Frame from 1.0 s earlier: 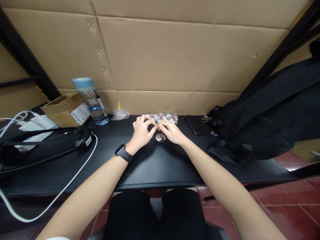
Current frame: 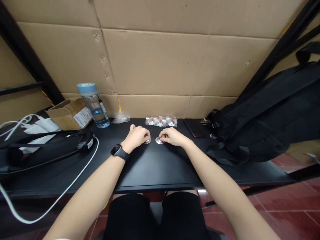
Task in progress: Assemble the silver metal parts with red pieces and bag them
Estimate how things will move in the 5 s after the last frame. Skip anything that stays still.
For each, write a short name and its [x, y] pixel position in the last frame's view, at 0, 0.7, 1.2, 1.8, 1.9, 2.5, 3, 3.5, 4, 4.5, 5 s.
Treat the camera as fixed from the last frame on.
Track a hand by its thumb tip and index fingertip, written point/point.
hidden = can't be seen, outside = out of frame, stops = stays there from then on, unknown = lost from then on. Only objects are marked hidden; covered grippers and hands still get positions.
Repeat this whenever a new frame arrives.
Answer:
silver metal disc with red piece: [159, 140] [157, 130] [157, 132] [160, 130] [161, 130] [164, 126] [171, 125] [171, 134] [171, 138] [166, 136] [162, 137]
silver metal disc with red piece: [147, 140] [153, 129] [155, 132] [159, 130] [160, 130] [163, 126] [169, 125] [170, 134] [170, 138] [165, 137] [161, 138]
small clear plastic bag: hidden hidden hidden hidden hidden [118, 117] [165, 136] [159, 135] [159, 136] [159, 136] [160, 138]
left hand: [148, 138]/[148, 141] [152, 130]/[152, 132] [154, 131]/[154, 132] [121, 125]/[122, 121] [119, 125]/[119, 123] [119, 120]/[120, 119] [160, 144]/[160, 144] [160, 146]/[162, 142] [159, 151]/[167, 146] [158, 153]/[167, 149] [156, 149]/[160, 148]
right hand: [161, 140]/[160, 140] [157, 129]/[160, 130] [157, 130]/[157, 126] [158, 132]/[158, 125] [158, 131]/[159, 125] [162, 128]/[162, 121] [167, 130]/[165, 122] [169, 140]/[167, 136] [169, 146]/[170, 143] [166, 142]/[164, 136] [160, 136]/[159, 128]

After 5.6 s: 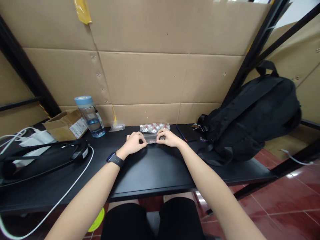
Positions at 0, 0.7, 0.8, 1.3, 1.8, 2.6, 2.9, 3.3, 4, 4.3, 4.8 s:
silver metal disc: hidden hidden hidden hidden hidden [162, 139] [159, 132] [150, 133] stops
small red piece: hidden hidden hidden hidden hidden [141, 138] [143, 134] [148, 134] [146, 136] stops
left hand: [146, 143]/[145, 145] [150, 144]/[150, 138] [147, 145]/[149, 137] [144, 138]/[145, 133] [135, 137]/[140, 134] [139, 139]/[139, 142] [143, 135]/[144, 137] [148, 135]/[147, 131] [147, 136]/[146, 132] stops
right hand: [156, 143]/[157, 142] [154, 142]/[150, 140] [154, 140]/[151, 139] [153, 140]/[152, 136] unknown

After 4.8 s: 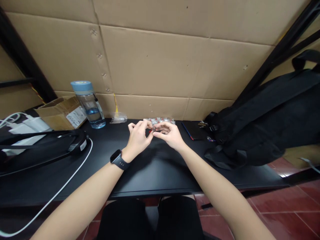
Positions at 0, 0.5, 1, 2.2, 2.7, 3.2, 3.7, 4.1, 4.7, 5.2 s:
silver metal disc: [153, 129] [156, 132] [155, 128] [156, 132] [156, 145] stops
small red piece: [151, 133] hidden hidden [158, 131] [156, 143] stops
silver metal disc: hidden hidden hidden hidden hidden [168, 134] [166, 129] [158, 130] [155, 127] [153, 129]
small red piece: hidden hidden hidden hidden hidden [143, 133] [148, 129] [151, 129] stops
left hand: [151, 131]/[151, 129] [152, 131]/[154, 132] [152, 130]/[149, 128] [158, 135]/[155, 123] [141, 137]/[144, 135] [143, 136]/[143, 139] [147, 131]/[148, 133] [152, 126]/[147, 123] [154, 129]/[150, 124] [152, 130]/[150, 124]
right hand: [153, 135]/[156, 129] [157, 127]/[157, 132] [155, 131]/[156, 130] [158, 127]/[158, 130] [160, 132]/[159, 132] [167, 141]/[165, 135] [162, 135]/[161, 130] [156, 136]/[158, 130] [155, 133]/[157, 127] [154, 132]/[155, 131]

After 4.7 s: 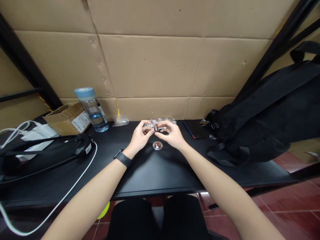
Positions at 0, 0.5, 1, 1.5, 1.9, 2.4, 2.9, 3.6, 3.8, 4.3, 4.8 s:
silver metal disc: [158, 145] [158, 145] [158, 145] [158, 145] [158, 145] [157, 143] [160, 127] [156, 134] [155, 134] [161, 131] [164, 128]
small red piece: [158, 144] [158, 144] [158, 144] [158, 144] [158, 144] [157, 141] [162, 127] hidden hidden hidden hidden
silver metal disc: [156, 128] [154, 130] [156, 130] [158, 133] [154, 133] [150, 135] [152, 131] [155, 134] [153, 134] [159, 131] [162, 128]
small red piece: [154, 129] [153, 131] [156, 131] [160, 133] [156, 134] [149, 134] [150, 131] hidden hidden hidden hidden
left hand: [155, 130]/[151, 125] [153, 131]/[151, 125] [154, 131]/[152, 126] [159, 139]/[159, 130] [155, 137]/[157, 130] [150, 134]/[151, 128] [152, 131]/[148, 126] [154, 134]/[152, 129] [153, 133]/[151, 129] [128, 132]/[127, 128] [124, 127]/[124, 122]
right hand: [156, 134]/[158, 128] [155, 133]/[156, 132] [156, 132]/[157, 136] [160, 133]/[160, 136] [158, 134]/[158, 137] [158, 141]/[158, 141] [161, 127]/[164, 127] [156, 132]/[154, 130] [155, 135]/[154, 131] [157, 137]/[156, 129] [158, 133]/[159, 125]

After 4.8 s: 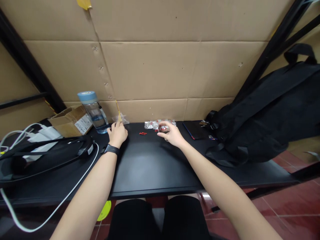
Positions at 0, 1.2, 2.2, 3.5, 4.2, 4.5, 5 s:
silver metal disc: [163, 129] [169, 134] [164, 142] hidden hidden hidden [157, 137]
silver metal disc: [162, 129] [167, 134] [163, 143] hidden hidden hidden [156, 137]
small clear plastic bag: [122, 121] [151, 136] [157, 139] [156, 134] [158, 137] [158, 138] [156, 137]
left hand: [125, 129]/[125, 123] [155, 149]/[158, 144] [155, 156]/[165, 152] [151, 139]/[150, 141] [155, 145]/[157, 143] [155, 144]/[156, 142] [151, 137]/[152, 128]
right hand: [158, 134]/[158, 126] [166, 142]/[164, 134] [166, 147]/[162, 143] [163, 138]/[163, 140] [163, 140]/[159, 138] [163, 140]/[158, 137] [160, 139]/[157, 130]

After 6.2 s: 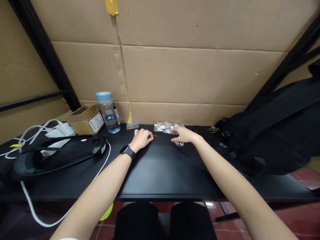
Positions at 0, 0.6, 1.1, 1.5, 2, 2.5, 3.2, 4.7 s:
silver metal disc: [179, 142] [177, 135] [165, 135] [165, 137] [167, 140] [171, 146] [169, 149] [169, 149]
small red piece: [154, 136] [159, 137] [162, 135] [164, 135] [168, 140] [172, 143] [169, 146] [169, 146]
small red piece: hidden hidden hidden hidden hidden [154, 138] [152, 140] [162, 138]
left hand: [152, 138]/[152, 140] [158, 137]/[159, 138] [163, 136]/[164, 136] [162, 136]/[163, 136] [156, 137]/[159, 130] [153, 139]/[155, 139] [150, 139]/[150, 141] [162, 138]/[162, 139]
right hand: [173, 140]/[171, 135] [173, 141]/[172, 135] [165, 141]/[165, 133] [167, 136]/[166, 138] [169, 141]/[169, 144] [173, 143]/[175, 146] [178, 146]/[176, 141] [176, 139]/[174, 134]

